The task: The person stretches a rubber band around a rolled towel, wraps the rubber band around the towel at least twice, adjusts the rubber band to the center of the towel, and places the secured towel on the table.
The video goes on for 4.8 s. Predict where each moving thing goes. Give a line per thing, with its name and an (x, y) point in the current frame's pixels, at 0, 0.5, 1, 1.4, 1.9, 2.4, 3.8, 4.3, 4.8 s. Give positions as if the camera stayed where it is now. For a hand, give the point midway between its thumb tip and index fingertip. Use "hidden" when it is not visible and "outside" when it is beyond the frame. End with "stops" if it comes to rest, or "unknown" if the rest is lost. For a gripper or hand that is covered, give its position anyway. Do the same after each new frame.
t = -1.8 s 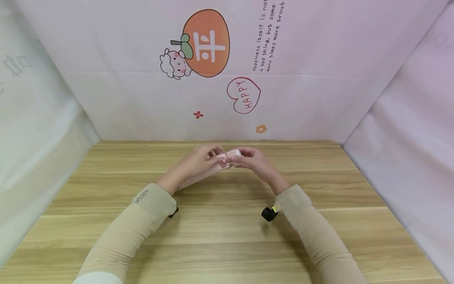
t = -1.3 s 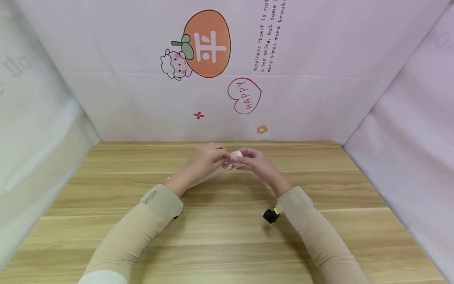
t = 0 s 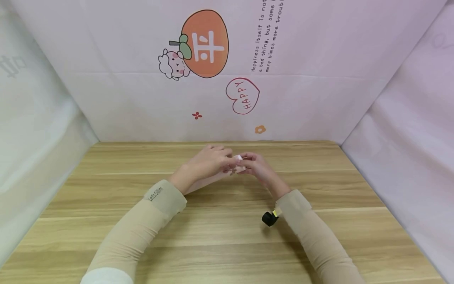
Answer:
rolled pink towel: (211, 177) (213, 179) (213, 180) (214, 180) (214, 180) (215, 181) (219, 172) (219, 167) (220, 172)
left hand: (237, 166) (241, 167) (237, 169) (238, 171) (235, 173) (233, 170) (227, 172) (227, 169) (231, 162)

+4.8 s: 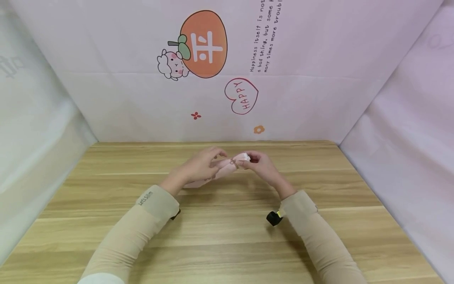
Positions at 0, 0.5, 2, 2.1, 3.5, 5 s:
left hand: (229, 162) (242, 164) (239, 170) (239, 169) (232, 172) (235, 173)

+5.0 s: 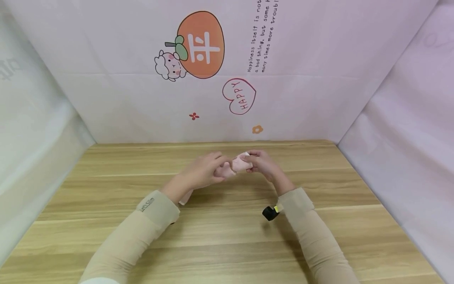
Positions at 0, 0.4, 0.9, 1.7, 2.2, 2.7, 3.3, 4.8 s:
left hand: (233, 173) (225, 171) (222, 169) (213, 173) (211, 176) (238, 163) (238, 168) (237, 168)

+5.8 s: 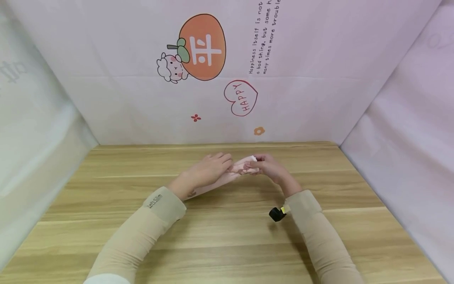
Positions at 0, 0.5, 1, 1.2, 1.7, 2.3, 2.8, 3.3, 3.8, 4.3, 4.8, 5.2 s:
rolled pink towel: (222, 180) (222, 180) (221, 180) (224, 175) (223, 170) (220, 177) stops

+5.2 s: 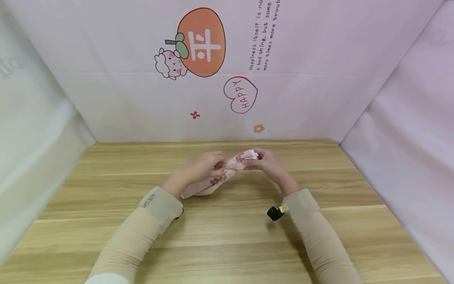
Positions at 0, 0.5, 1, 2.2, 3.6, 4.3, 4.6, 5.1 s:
rolled pink towel: (221, 177) (222, 173) (221, 167) (222, 170) (221, 174) (223, 177) stops
thin brown rubber band: (230, 169) (231, 166) (229, 160) (235, 159) (236, 163) (235, 165) (234, 166) (234, 169)
left hand: (227, 170) (231, 170) (229, 166) (208, 173) (239, 163) (235, 167) (233, 168) (232, 171)

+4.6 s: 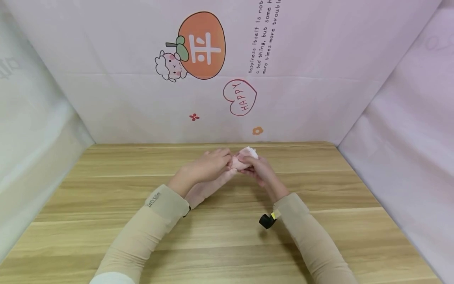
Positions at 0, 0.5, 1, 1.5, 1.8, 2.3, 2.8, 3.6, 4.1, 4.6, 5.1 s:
rolled pink towel: (222, 179) (225, 180) (226, 179) (227, 174) (224, 169) (223, 173) (223, 174) (224, 177) stops

